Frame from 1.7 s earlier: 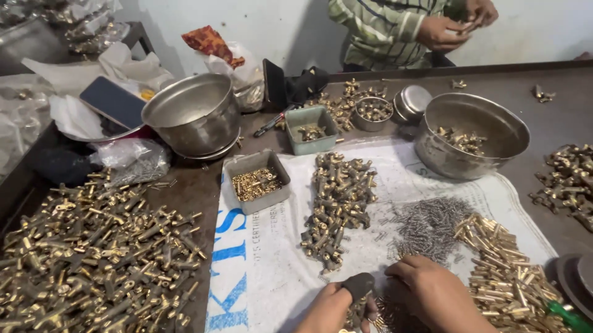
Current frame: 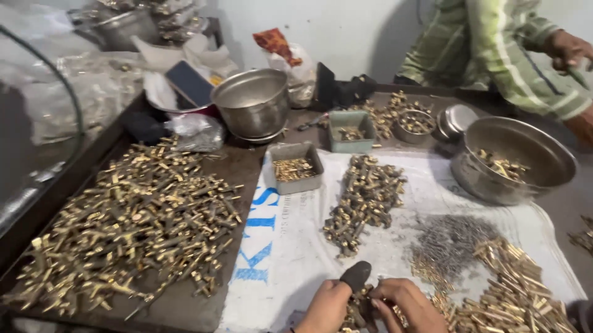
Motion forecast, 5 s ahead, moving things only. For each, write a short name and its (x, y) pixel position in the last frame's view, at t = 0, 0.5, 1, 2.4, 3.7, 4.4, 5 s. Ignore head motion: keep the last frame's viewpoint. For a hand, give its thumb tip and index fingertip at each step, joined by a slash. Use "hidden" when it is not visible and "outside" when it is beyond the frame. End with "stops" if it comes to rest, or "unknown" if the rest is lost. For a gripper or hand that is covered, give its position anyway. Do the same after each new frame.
brass T-shaped valve body: hidden hidden hidden (295, 254) (366, 283) (351, 279) (354, 284)
brass cylindrical pin: hidden hidden hidden hidden hidden (503, 246) (365, 272)

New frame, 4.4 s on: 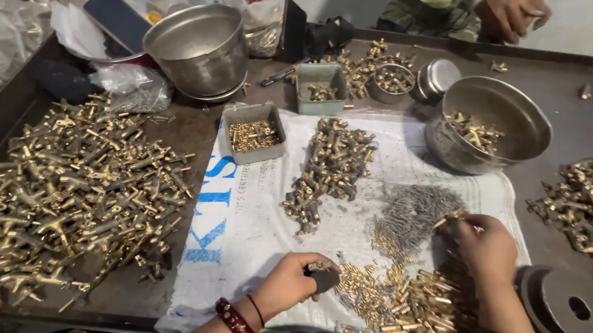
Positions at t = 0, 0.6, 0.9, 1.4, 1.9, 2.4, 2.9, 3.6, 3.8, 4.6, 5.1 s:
brass T-shaped valve body: (320, 267) (322, 272) (324, 276) (327, 280) (312, 280) (308, 272) (316, 278) hidden hidden hidden hidden
brass T-shaped valve body: (307, 227) (307, 227) (307, 227) (307, 227) (307, 227) (307, 227) (307, 227) (310, 271) (310, 269) (316, 269) (320, 283)
brass cylindrical pin: (474, 228) (334, 259) (335, 266) (332, 272) hidden hidden hidden hidden hidden hidden hidden
left hand: (320, 284)/(338, 273) (330, 285)/(336, 282) (326, 290)/(332, 286) (330, 296)/(332, 291) (319, 259)/(327, 274) (309, 244)/(321, 268) (315, 253)/(325, 271) (322, 281)/(333, 275) (327, 286)/(329, 285) (322, 290)/(326, 266) (319, 297)/(320, 273)
right hand: (453, 227)/(462, 222) (346, 261)/(341, 251) (342, 264)/(338, 257) (340, 273)/(336, 265) (352, 272)/(348, 261) (332, 270)/(331, 261) (330, 268)/(333, 260) (333, 233)/(331, 223) (326, 235)/(326, 224) (329, 283)/(327, 271) (325, 286)/(318, 273)

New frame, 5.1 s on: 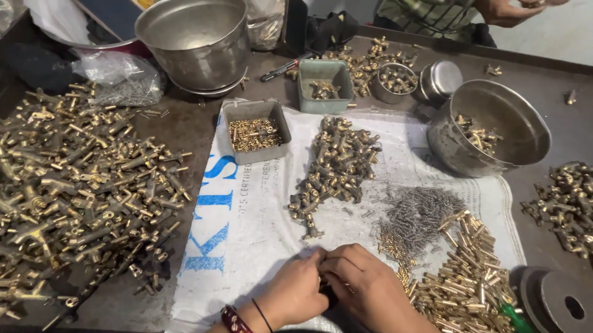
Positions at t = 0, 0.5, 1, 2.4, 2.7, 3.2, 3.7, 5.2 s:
brass T-shaped valve body: (322, 277) (331, 276) (332, 263) (328, 273) (319, 292) (307, 271) (309, 273) hidden
brass T-shaped valve body: (311, 228) (311, 228) (311, 228) (311, 228) (311, 228) (311, 228) (311, 228) (315, 296)
left hand: (321, 291)/(321, 267) (327, 292)/(339, 282) (328, 280)/(340, 265) (327, 286)/(332, 279) (338, 281)/(343, 283) (315, 243)/(326, 266) (316, 243)/(323, 272) (330, 275)/(334, 292)
right hand: (331, 282)/(323, 269) (350, 282)/(350, 272) (374, 273)/(369, 257) (344, 265)/(348, 259) (342, 272)/(341, 263) (352, 290)/(344, 271) (346, 274)/(347, 262) (320, 248)/(317, 237)

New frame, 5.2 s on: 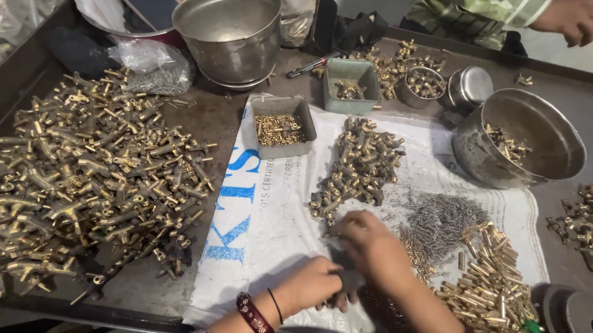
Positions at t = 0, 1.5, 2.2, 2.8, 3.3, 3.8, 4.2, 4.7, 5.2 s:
brass T-shaped valve body: (332, 294) (340, 275) (336, 258) (343, 272) (344, 274) (343, 274) (323, 274) stops
left hand: (348, 275)/(351, 292) (349, 286)/(344, 274) (349, 268)/(350, 267) (352, 284)/(355, 279) (346, 288)/(352, 286) (346, 288)/(351, 289) (343, 254)/(350, 267) (332, 241)/(340, 260) (331, 241)/(339, 260)
right hand: (341, 246)/(338, 236) (360, 277)/(359, 266) (457, 251)/(465, 246) (364, 266)/(362, 263) (362, 265)/(361, 259) (359, 273)/(359, 265) (373, 266)/(371, 258) (364, 277)/(359, 264) (342, 266)/(346, 259)

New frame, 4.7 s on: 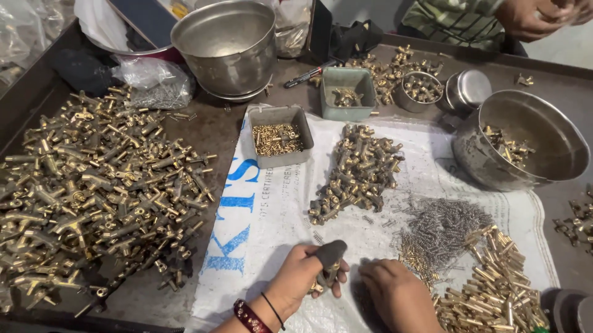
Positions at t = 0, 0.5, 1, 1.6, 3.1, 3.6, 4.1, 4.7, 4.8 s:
brass T-shaped valve body: (317, 216) (317, 216) (317, 216) (315, 211) (349, 262) (346, 264) (349, 257) (345, 259) (341, 256)
left hand: (333, 249)/(342, 269) (332, 250)/(340, 269) (180, 183)/(166, 168) (305, 222)/(310, 209) (355, 278)/(368, 272) (343, 283)/(357, 274) (346, 277)/(365, 268) (356, 271)/(360, 261) (352, 268)/(356, 257)
right hand: (367, 286)/(361, 272) (344, 275)/(347, 268) (401, 274)/(399, 266) (378, 277)/(381, 269) (387, 207)/(388, 198) (356, 266)/(357, 258) (391, 265)/(389, 255) (462, 290)/(465, 273) (463, 283)/(464, 273)

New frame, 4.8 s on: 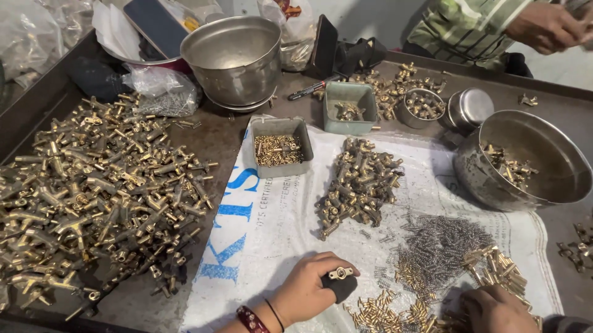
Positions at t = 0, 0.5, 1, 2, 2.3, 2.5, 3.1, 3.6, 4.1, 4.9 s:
brass T-shaped valve body: (340, 273) (335, 276) (344, 280) (346, 284) (336, 292) (332, 286) (332, 279) hidden hidden hidden
brass T-shaped valve body: hidden hidden hidden hidden hidden hidden hidden (339, 257) (346, 258) (347, 277)
brass cylindrical pin: hidden (475, 265) (369, 279) (351, 277) hidden hidden hidden hidden hidden hidden
left hand: (351, 285)/(355, 274) (340, 292)/(350, 285) (347, 296)/(354, 294) (342, 303)/(346, 300) (344, 277)/(348, 292) (343, 263)/(345, 283) (334, 253)/(343, 272) (341, 262)/(345, 285) (350, 275)/(362, 275) (355, 295)/(363, 286)
right hand: (468, 306)/(469, 295) (473, 280)/(480, 268) (373, 284)/(371, 276) (361, 283)/(360, 272) (368, 289)/(371, 269) (372, 295)/(370, 286) (346, 284)/(350, 274) (359, 256)/(365, 251) (380, 227)/(386, 213) (381, 275)/(381, 261)

